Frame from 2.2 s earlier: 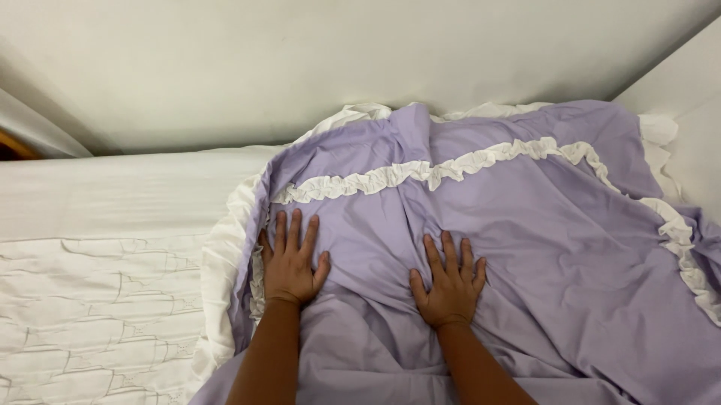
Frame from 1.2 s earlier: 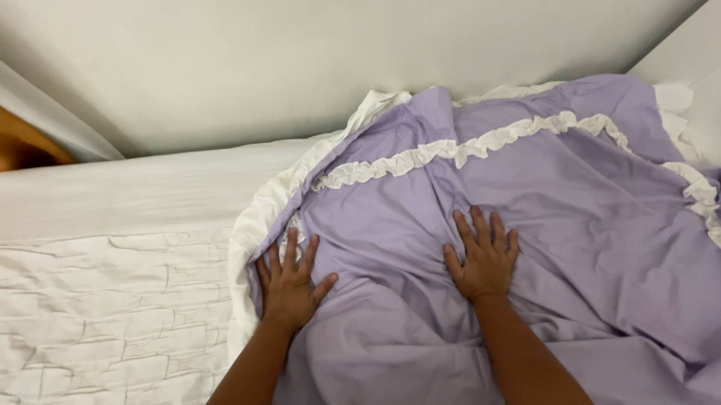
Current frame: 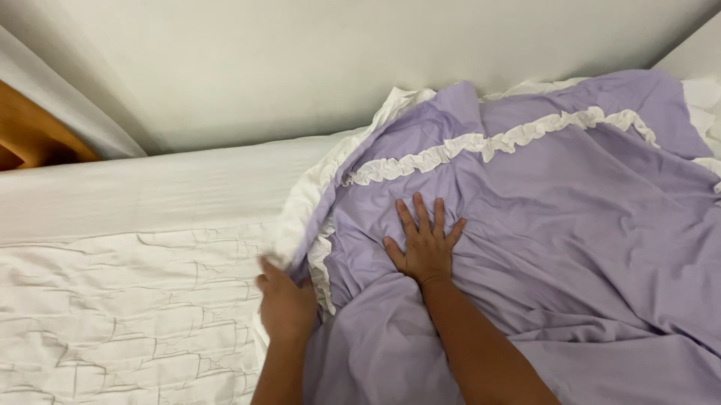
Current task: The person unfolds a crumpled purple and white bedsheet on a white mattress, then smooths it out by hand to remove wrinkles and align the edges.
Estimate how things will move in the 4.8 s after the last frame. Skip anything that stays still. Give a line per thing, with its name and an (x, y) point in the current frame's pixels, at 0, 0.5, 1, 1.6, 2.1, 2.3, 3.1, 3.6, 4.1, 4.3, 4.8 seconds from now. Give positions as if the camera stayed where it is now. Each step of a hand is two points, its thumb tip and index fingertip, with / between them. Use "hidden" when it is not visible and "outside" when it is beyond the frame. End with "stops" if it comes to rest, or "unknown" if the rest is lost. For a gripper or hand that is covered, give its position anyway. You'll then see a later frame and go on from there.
purple bedsheet with white ruffles: (498, 242) (481, 238) (457, 222) (446, 218) (446, 223) (446, 223) (460, 230) (465, 220) stops
left hand: (308, 282)/(257, 257) (220, 223)/(212, 223) (223, 108)/(215, 96) (289, 155)/(270, 118) (315, 124)/(315, 111) (347, 146)/(316, 102) (378, 197)/(362, 161) (377, 194)/(358, 160) (376, 194)/(358, 159) stops
right hand: (385, 240)/(400, 202) (387, 240)/(400, 204) (389, 242)/(403, 204) (391, 240)/(403, 204) (389, 241)/(401, 204) (388, 241)/(401, 205) (392, 239)/(405, 203) (406, 196)/(408, 171) (385, 161)/(380, 133) (380, 147)/(384, 111) (378, 172)/(387, 123)

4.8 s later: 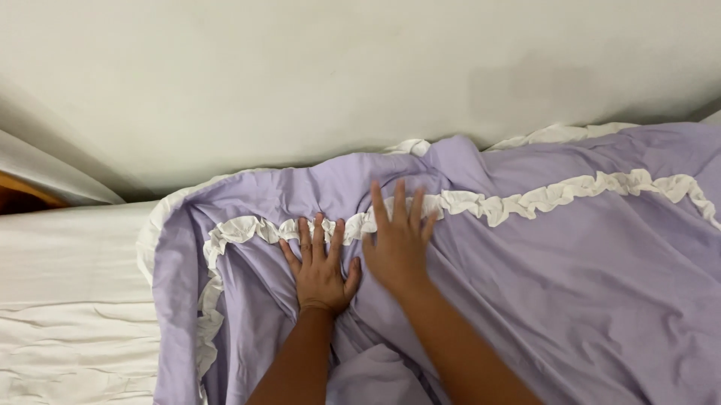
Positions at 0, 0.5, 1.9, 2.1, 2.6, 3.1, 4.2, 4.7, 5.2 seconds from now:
purple bedsheet with white ruffles: (462, 292) (466, 300) (432, 315) (436, 311) (438, 306) (445, 302) (451, 295) stops
left hand: (357, 260)/(338, 220) (359, 257)/(341, 219) (205, 309)/(177, 308) (198, 297)/(195, 303) (135, 242)/(125, 248) (189, 230)/(158, 213) (295, 301)/(271, 258) (295, 309)/(268, 265) (287, 338)/(264, 295)
right hand: (366, 235)/(376, 182) (352, 294)/(366, 253) (345, 296)/(359, 257) (347, 297)/(360, 258) (350, 295)/(365, 256) (360, 293)/(373, 256) (365, 293)/(378, 254) (366, 298)/(378, 260) (366, 291)/(378, 251)

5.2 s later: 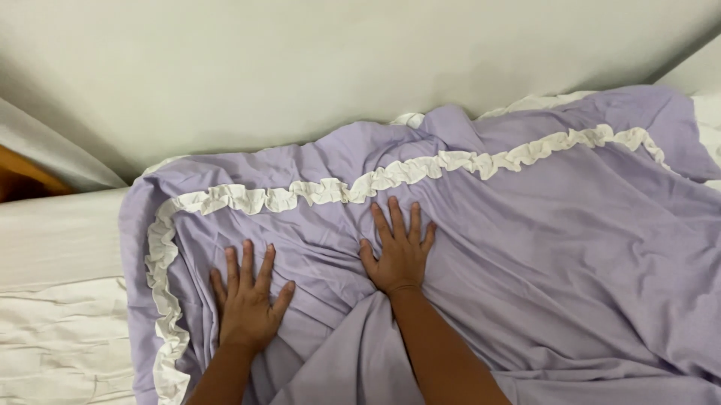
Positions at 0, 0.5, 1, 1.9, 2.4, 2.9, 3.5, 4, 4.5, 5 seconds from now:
left hand: (292, 284)/(271, 245) (296, 283)/(273, 244) (292, 286)/(268, 247) (200, 281)/(196, 241) (149, 252)/(151, 255) (170, 249)/(187, 246) (182, 235)/(183, 238) (112, 153)/(110, 154) (188, 158)/(168, 151) (168, 173)/(151, 152)
right hand: (365, 241)/(376, 205) (368, 243)/(380, 206) (357, 241)/(368, 203) (280, 274)/(291, 230) (280, 274)/(293, 231) (281, 273)/(293, 229) (290, 273)/(302, 230) (287, 273)/(299, 230) (289, 268)/(301, 225) (289, 267)/(303, 225)

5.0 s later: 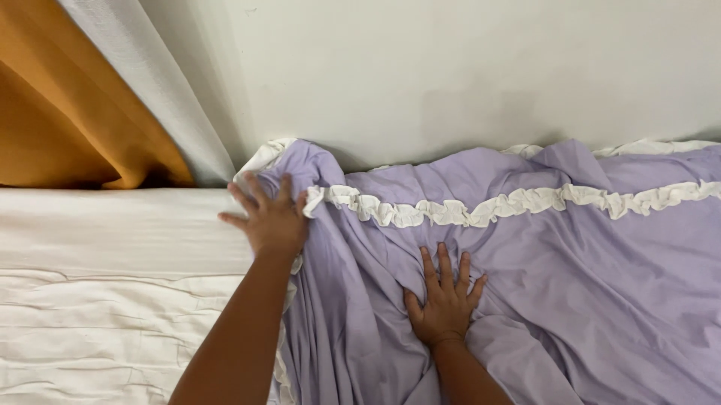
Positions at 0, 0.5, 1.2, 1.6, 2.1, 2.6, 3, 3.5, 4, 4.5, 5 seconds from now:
purple bedsheet with white ruffles: (518, 290) (507, 287) (490, 287) (487, 285) (482, 291) (499, 313) stops
left hand: (303, 194)/(284, 173) (191, 232)/(193, 221) (267, 212)/(254, 191) (281, 210)/(279, 193) (306, 250)/(275, 215) (311, 272)/(287, 238) (314, 272)/(292, 238) (315, 276)/(291, 241) (310, 281)/(288, 244) (330, 280)/(308, 242) (342, 276)/(321, 239)
right hand: (407, 291)/(425, 250) (404, 291)/(418, 251) (406, 291)/(420, 250) (408, 293)/(425, 248) (405, 291)/(424, 247) (409, 299)/(426, 253) (412, 301)/(433, 254) (416, 304)/(436, 258) (414, 305)/(432, 261) (337, 270)/(346, 226) (351, 265)/(362, 223)

